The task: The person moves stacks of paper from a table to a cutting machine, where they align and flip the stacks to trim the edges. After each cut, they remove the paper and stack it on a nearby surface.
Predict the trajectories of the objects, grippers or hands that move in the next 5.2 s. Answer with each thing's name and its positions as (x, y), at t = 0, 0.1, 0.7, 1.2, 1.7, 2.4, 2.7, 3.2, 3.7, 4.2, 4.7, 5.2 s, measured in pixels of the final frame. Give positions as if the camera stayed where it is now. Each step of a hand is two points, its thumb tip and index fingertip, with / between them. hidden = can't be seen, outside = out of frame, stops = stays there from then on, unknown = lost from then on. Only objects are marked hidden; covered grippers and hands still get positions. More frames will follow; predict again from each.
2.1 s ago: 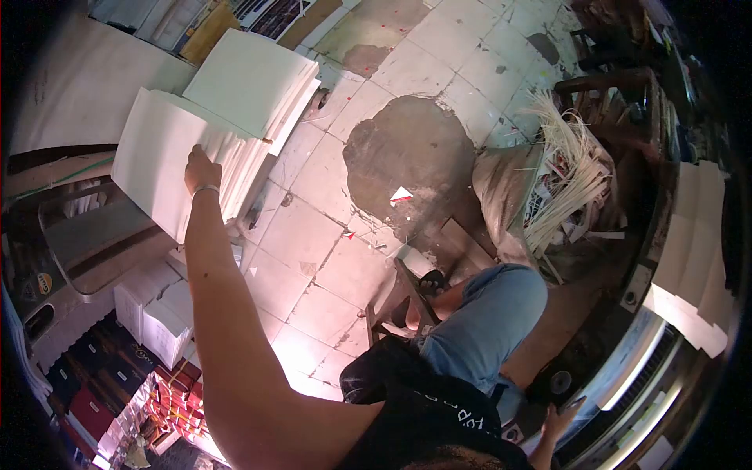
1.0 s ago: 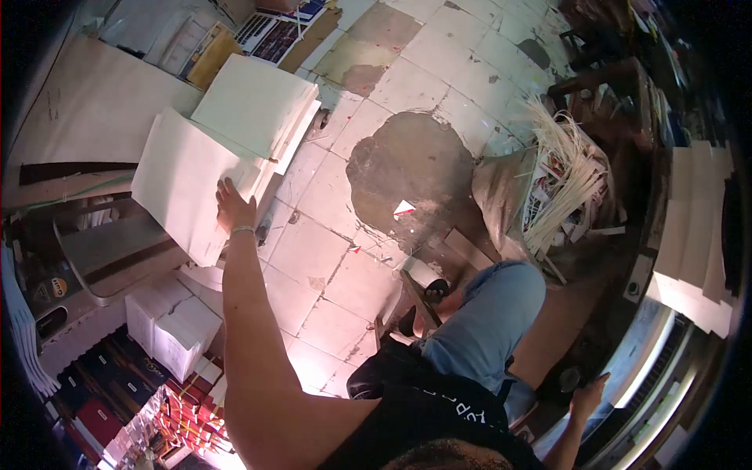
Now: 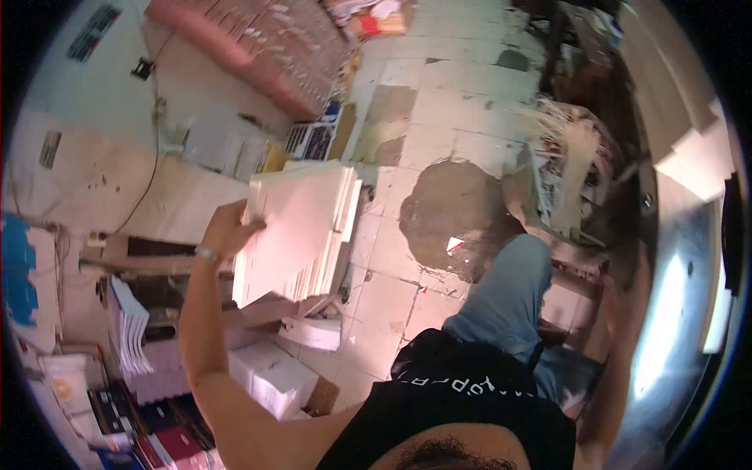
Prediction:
stack of white paper sheets: (291, 229) (336, 214) (668, 426) (649, 414) (662, 397) (667, 387) (658, 394) (655, 411) (674, 407) hidden hidden hidden
left hand: (262, 224)/(258, 210) (278, 238)/(279, 213) unknown
right hand: (611, 276)/(641, 242) (566, 280)/(593, 240) (650, 429)/(673, 415) unknown

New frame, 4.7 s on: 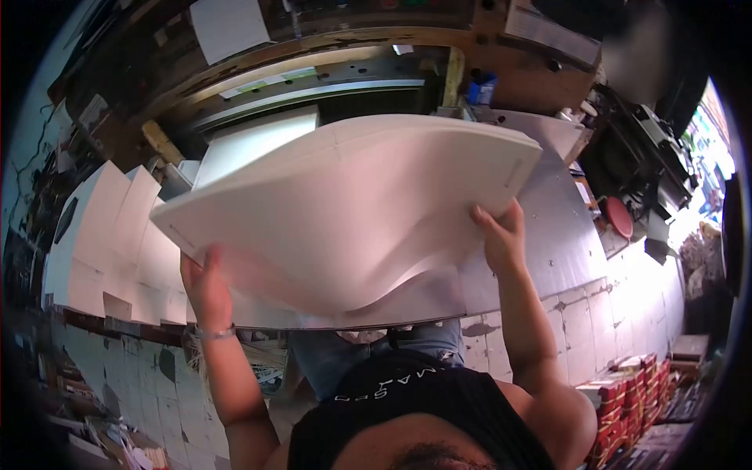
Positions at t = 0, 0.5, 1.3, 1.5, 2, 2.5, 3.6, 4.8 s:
stack of white paper sheets: (353, 211) (347, 232) (337, 232) (335, 246) (346, 231) (356, 244) (363, 234) (362, 240)
left hand: (216, 252)/(200, 228) (239, 296)/(222, 270) (229, 287)/(225, 281) (257, 294)/(234, 260) (250, 277)/(236, 252) (238, 291)/(224, 277) (242, 281)/(245, 269) (247, 288)/(240, 264)
right hand: (471, 209)/(476, 188) (472, 264)/(473, 231) (493, 233)/(492, 220) (466, 246)/(473, 221) (463, 242)/(464, 217) (466, 264)/(467, 247) (455, 267)/(467, 218) (459, 269)/(473, 227)

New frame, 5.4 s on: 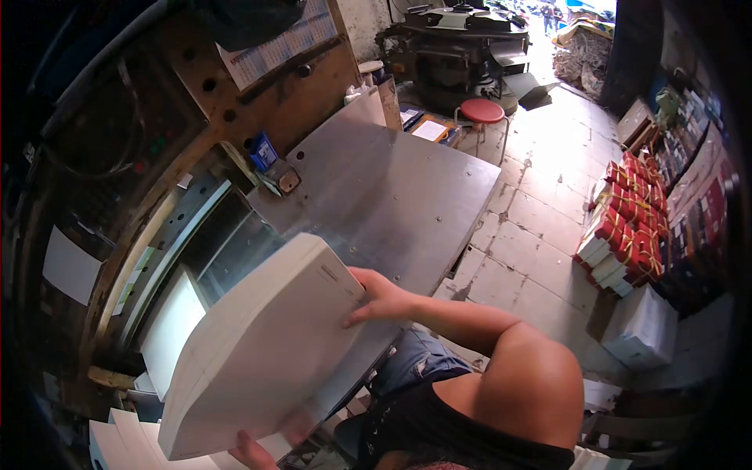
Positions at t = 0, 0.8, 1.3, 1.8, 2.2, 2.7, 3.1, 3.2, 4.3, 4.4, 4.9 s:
stack of white paper sheets: (270, 352) (251, 382) (243, 388) (185, 413) (173, 388) (140, 355) (156, 358) (157, 365) (168, 360) stops
left hand: (240, 430)/(222, 419) (242, 426)/(229, 417) (244, 426)/(233, 419) (244, 445)/(225, 431) (200, 424)/(202, 413) (140, 415)/(139, 402) (147, 407)/(142, 389) (151, 412)/(146, 395) (160, 409)/(156, 395) stops
right hand: (344, 325)/(324, 285) (274, 316)/(208, 284) (232, 382)/(202, 358) (168, 425)/(144, 403) (155, 351)/(137, 321) (199, 348)/(190, 326) (205, 349)/(202, 323) (202, 357)/(197, 335) (223, 364)/(215, 347) (212, 368)/(206, 351) (207, 365)/(205, 352)

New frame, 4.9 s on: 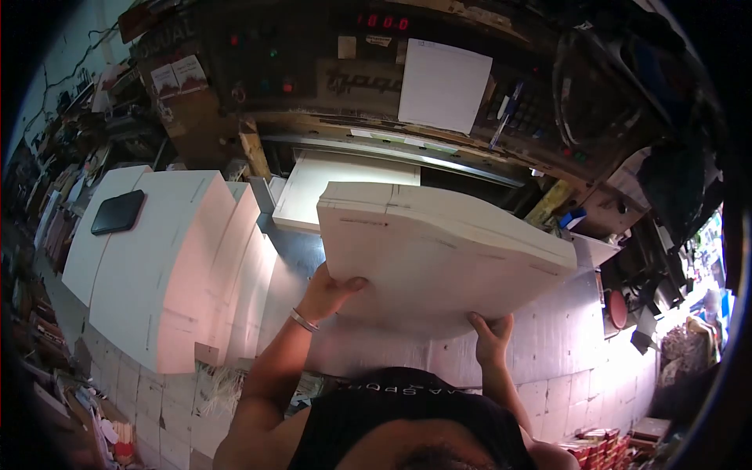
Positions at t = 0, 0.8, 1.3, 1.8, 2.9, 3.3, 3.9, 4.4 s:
stack of white paper sheets: (429, 262) (426, 262) (425, 263) (425, 264) (425, 265) (408, 276) (442, 291) (395, 324)
left hand: (364, 279)/(364, 256) (352, 279)/(346, 243) (359, 282)/(357, 266) (345, 278)/(340, 255) (357, 287)/(357, 263) (340, 278)/(346, 268) (407, 216)/(382, 204) (419, 276)/(398, 268)
right hand: (471, 310)/(480, 302) (468, 313)/(483, 293) (462, 313)/(473, 302) (466, 312)/(481, 296) (534, 278)/(525, 205) (506, 288)/(498, 235) (539, 326)/(556, 288) (464, 363)/(464, 351)

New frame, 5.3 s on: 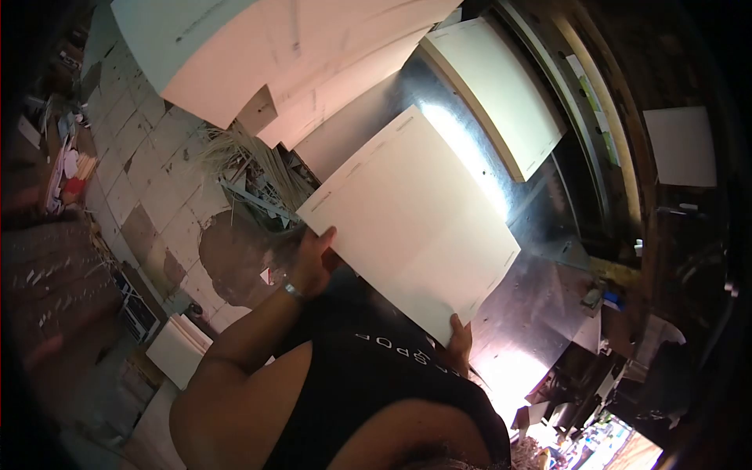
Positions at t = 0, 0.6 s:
stack of white paper sheets: (411, 223) (437, 224)
left hand: (327, 226)/(336, 215) (362, 228)/(352, 202)
right hand: (455, 314)/(456, 302) (466, 316)/(476, 301)

